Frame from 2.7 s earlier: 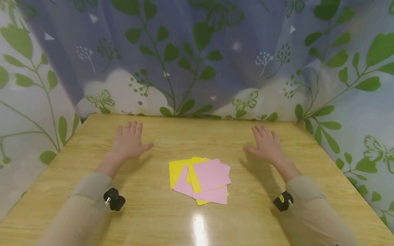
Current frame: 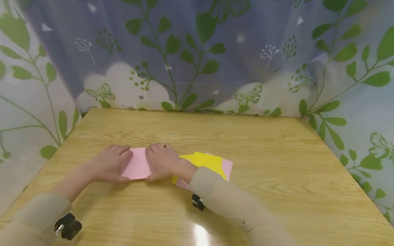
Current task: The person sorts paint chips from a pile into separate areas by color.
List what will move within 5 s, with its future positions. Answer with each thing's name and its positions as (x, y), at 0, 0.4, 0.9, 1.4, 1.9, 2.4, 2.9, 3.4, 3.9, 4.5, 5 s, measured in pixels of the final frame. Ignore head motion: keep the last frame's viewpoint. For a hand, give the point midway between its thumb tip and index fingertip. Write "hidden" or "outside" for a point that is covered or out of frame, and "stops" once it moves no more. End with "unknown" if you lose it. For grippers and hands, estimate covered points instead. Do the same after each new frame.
yellow paint chip: (207, 165) (207, 165) (207, 165) (207, 165) (218, 170) (218, 169) (218, 167) (237, 161) (265, 166) (269, 169) (265, 170)
left hand: (135, 166) (132, 166) (138, 160) (175, 155) (200, 170) (205, 172) (208, 168) (227, 161) (252, 165) (259, 166) (241, 150)
right hand: (149, 163) (142, 166) (152, 157) (197, 154) (214, 170) (214, 170) (214, 165) (234, 159) (260, 164) (265, 166) (259, 156)

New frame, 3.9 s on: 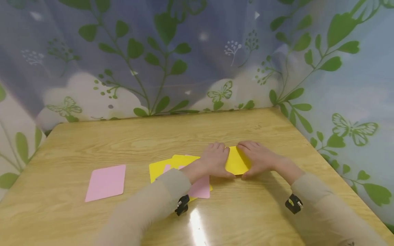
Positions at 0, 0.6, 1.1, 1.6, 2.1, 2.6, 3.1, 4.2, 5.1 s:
pink paint chip: (198, 186) (198, 186) (198, 186) (198, 186) (198, 186) (185, 182) (186, 181) (188, 179) (186, 178)
left hand: (230, 161) (237, 161) (217, 147) (186, 153) (178, 173) (185, 181) (185, 180) (186, 178) (187, 176)
right hand: (237, 159) (243, 160) (235, 151) (211, 153) (196, 175) (196, 180) (196, 181) (199, 180) (198, 178)

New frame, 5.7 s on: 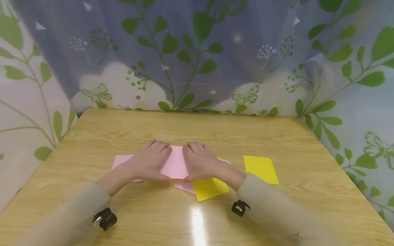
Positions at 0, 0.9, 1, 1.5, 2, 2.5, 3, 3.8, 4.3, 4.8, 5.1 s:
pink paint chip: (175, 162) (127, 165) (126, 166) (126, 168) stops
left hand: (173, 163) (128, 162) (127, 163) (129, 167) (147, 155) (176, 157) (195, 162) (199, 163) (197, 162) (199, 162) (205, 160)
right hand: (184, 162) (139, 164) (138, 165) (137, 167) (158, 153) (194, 156) (209, 164) (210, 166) (209, 166) (210, 163) (217, 161)

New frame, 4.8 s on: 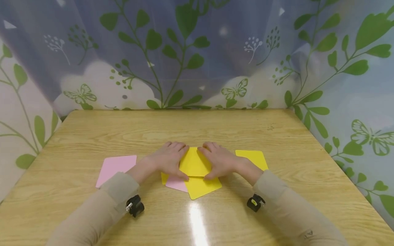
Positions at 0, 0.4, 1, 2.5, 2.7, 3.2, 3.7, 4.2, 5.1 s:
yellow paint chip: (195, 162) (201, 159) (230, 160) (255, 163) stops
left hand: (190, 160) (196, 158) (221, 157) (246, 161) (245, 160) (239, 155) (208, 145) (190, 162) (190, 165)
right hand: (201, 160) (208, 158) (235, 159) (256, 160) (255, 160) (253, 158) (230, 151) (206, 159) (202, 165)

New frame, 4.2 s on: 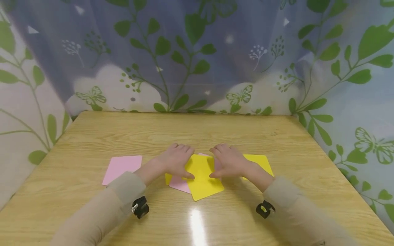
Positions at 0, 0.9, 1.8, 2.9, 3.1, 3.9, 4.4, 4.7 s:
yellow paint chip: (199, 169) (197, 169) (197, 169) (234, 163) (243, 163) (261, 165) stops
left hand: (194, 163) (194, 166) (192, 167) (226, 161) (234, 161) (250, 164) (249, 164) (247, 162)
right hand: (210, 161) (206, 168) (204, 167) (238, 161) (245, 162) (261, 163) stops

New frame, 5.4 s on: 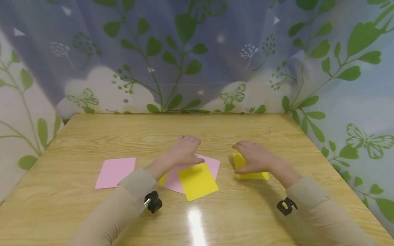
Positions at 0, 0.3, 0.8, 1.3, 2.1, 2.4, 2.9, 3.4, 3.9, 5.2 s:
yellow paint chip: (198, 181) (198, 181) (189, 184) (188, 181) (191, 180) (193, 179) (196, 172) (221, 162) (249, 162) (250, 163)
left hand: (202, 151) (192, 163) (194, 180) (194, 180) (194, 180) (194, 180) (197, 174) (217, 165) (241, 163) (242, 163)
right hand: (232, 157) (217, 164) (204, 176) (203, 177) (203, 178) (204, 178) (209, 172) (232, 164) (255, 162) (256, 163)

